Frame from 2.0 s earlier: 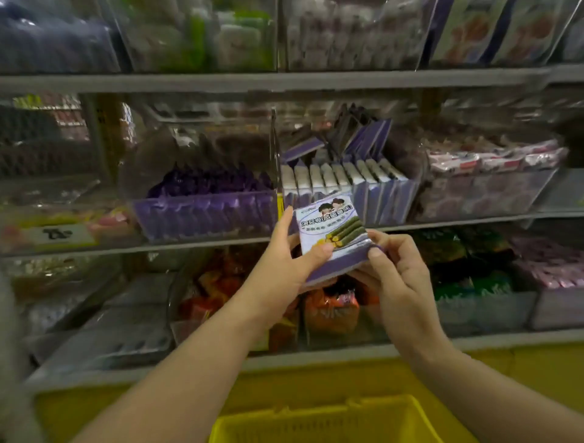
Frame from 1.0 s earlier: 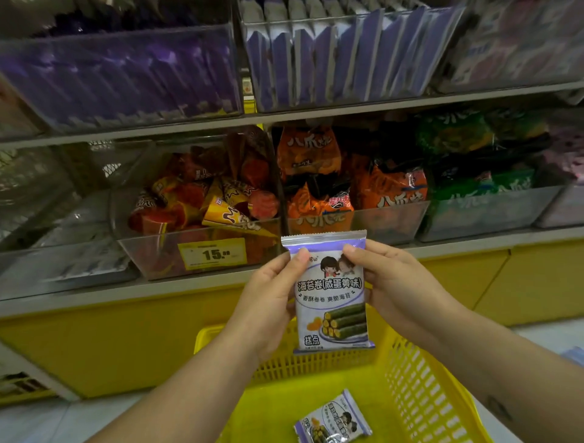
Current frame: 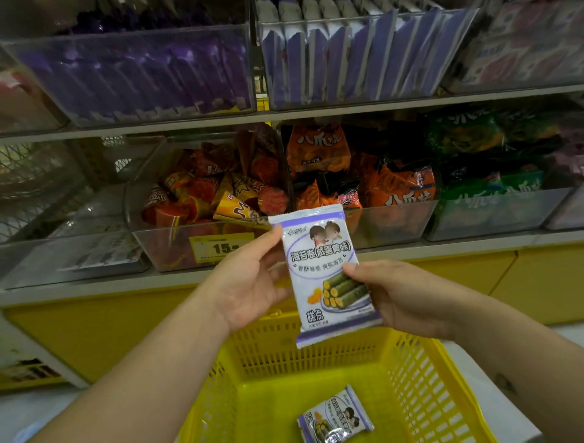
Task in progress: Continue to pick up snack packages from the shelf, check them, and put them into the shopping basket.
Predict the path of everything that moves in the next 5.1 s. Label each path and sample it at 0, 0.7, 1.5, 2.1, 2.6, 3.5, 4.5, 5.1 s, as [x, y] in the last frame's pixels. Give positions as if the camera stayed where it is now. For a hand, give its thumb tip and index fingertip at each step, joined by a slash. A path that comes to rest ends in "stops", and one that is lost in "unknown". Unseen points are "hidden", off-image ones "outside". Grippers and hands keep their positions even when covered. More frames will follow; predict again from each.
white and purple seaweed roll packet: [326, 276] [333, 240] [332, 258] [308, 238] [318, 246] [331, 260] [331, 223] outside
left hand: [288, 228]/[306, 237] [332, 253]/[324, 226] [321, 255]/[313, 216] [294, 242]/[295, 216] [325, 256]/[298, 209] [331, 284]/[331, 237] [322, 236]/[302, 179] outside
right hand: [342, 269]/[324, 288] [340, 253]/[331, 241] [335, 255]/[353, 189] [363, 251]/[341, 237] [355, 252]/[327, 251] [331, 271]/[329, 261] [306, 294]/[301, 209] outside

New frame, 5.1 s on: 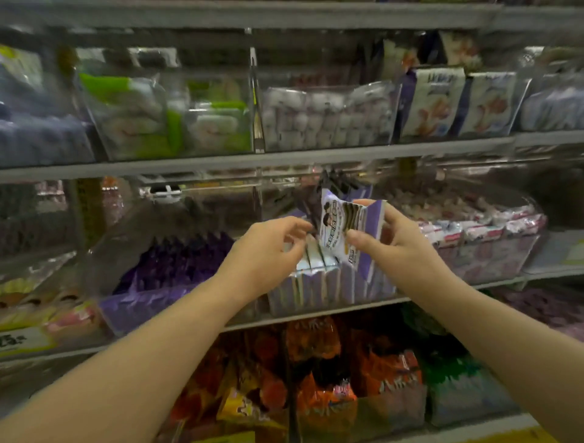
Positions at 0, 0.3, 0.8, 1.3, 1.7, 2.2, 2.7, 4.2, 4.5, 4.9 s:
white and purple seaweed roll packet: [349, 233] [345, 206] [309, 200] [285, 211] [288, 223] [299, 212] [298, 211] hidden hidden hidden
white and purple seaweed roll packet: hidden hidden hidden hidden hidden hidden [314, 192] outside outside outside
white and purple seaweed roll packet: [294, 221] [298, 212] [267, 188] [262, 187] [261, 185] [262, 183] [261, 182] [283, 276] stops
left hand: [303, 239]/[314, 225] [301, 222]/[308, 199] [276, 198]/[277, 187] [272, 196]/[278, 190] [269, 190]/[273, 179] [284, 190]/[282, 196] [279, 193]/[281, 196] outside outside outside
right hand: [346, 231]/[345, 204] [342, 201]/[343, 184] [305, 193]/[306, 186] [278, 213]/[278, 198] [291, 225]/[287, 223] [301, 201]/[287, 198] [317, 205]/[315, 185] [358, 417]/[341, 426] outside outside

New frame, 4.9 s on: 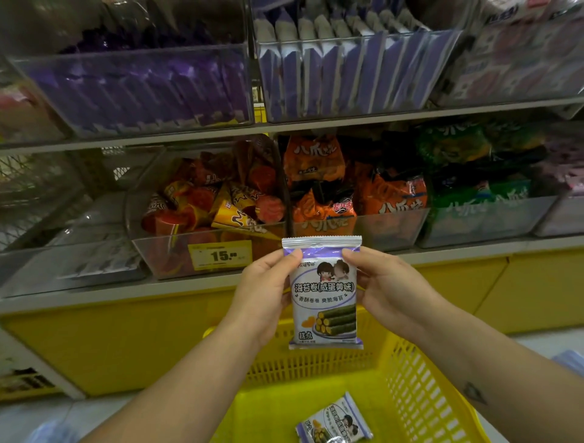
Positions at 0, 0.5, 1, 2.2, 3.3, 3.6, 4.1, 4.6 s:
white and purple seaweed roll packet: [324, 293] [336, 299] [328, 270] [328, 258] [300, 242] [300, 243] [299, 249] [316, 259]
left hand: [303, 250]/[316, 252] [297, 246]/[307, 240] [313, 269]/[323, 255] [335, 274]/[338, 245] [275, 235]/[280, 223] [282, 242]/[281, 225] [313, 239]/[268, 212] [294, 243]/[289, 229]
right hand: [338, 253]/[321, 255] [348, 236]/[328, 243] [342, 261]/[319, 270] [338, 247]/[334, 224] [359, 251]/[360, 248] [363, 241]/[354, 242] [336, 273]/[320, 265] [336, 254]/[309, 245]

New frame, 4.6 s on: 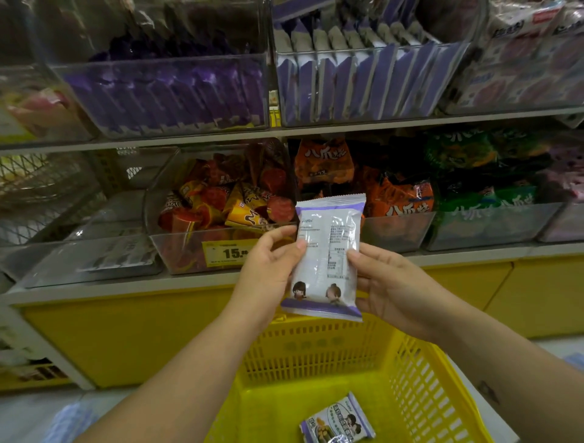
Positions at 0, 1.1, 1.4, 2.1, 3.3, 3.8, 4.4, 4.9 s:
white and purple seaweed roll packet: [327, 257] [335, 260] [319, 233] [374, 38] outside outside stops
white and purple seaweed roll packet: [299, 7] [299, 7] [299, 7] [299, 7] outside outside outside outside
left hand: [305, 242]/[300, 228] [317, 246]/[330, 236] [322, 241]/[297, 195] outside outside outside outside outside
right hand: [346, 252]/[320, 244] [346, 254]/[330, 241] [351, 236]/[361, 190] outside outside outside [341, 17]/[349, 26] [327, 33]/[333, 13]

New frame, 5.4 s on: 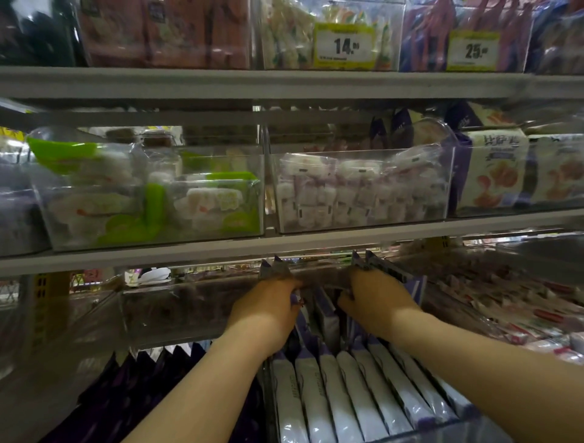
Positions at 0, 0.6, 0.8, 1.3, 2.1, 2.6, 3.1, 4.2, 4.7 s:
white and purple seaweed roll packet: [360, 274] [439, 310] [442, 371] outside hidden hidden hidden outside outside
white and purple seaweed roll packet: [266, 270] [268, 285] stops
left hand: [296, 296]/[306, 283] [338, 325]/[336, 301] [372, 359]/[368, 342] unknown
right hand: [338, 290]/[342, 291] [478, 297]/[458, 287] [521, 378]/[490, 372] outside outside outside outside outside outside

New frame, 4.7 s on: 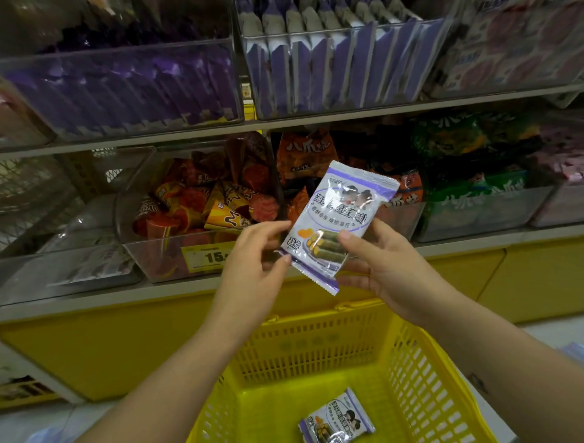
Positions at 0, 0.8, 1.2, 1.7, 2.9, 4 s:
white and purple seaweed roll packet: [338, 225] [326, 253] [306, 240] [295, 234] [310, 240] [300, 245]
left hand: [291, 251]/[296, 221] [307, 259]/[318, 238] [291, 247]/[289, 215] [274, 236]/[274, 222] [291, 240]/[299, 231] [274, 233]/[296, 239]
right hand: [336, 235]/[331, 220] [325, 251]/[327, 231] [317, 272]/[314, 204] [340, 250]/[344, 249] [344, 229]/[310, 227] [321, 256]/[295, 237]

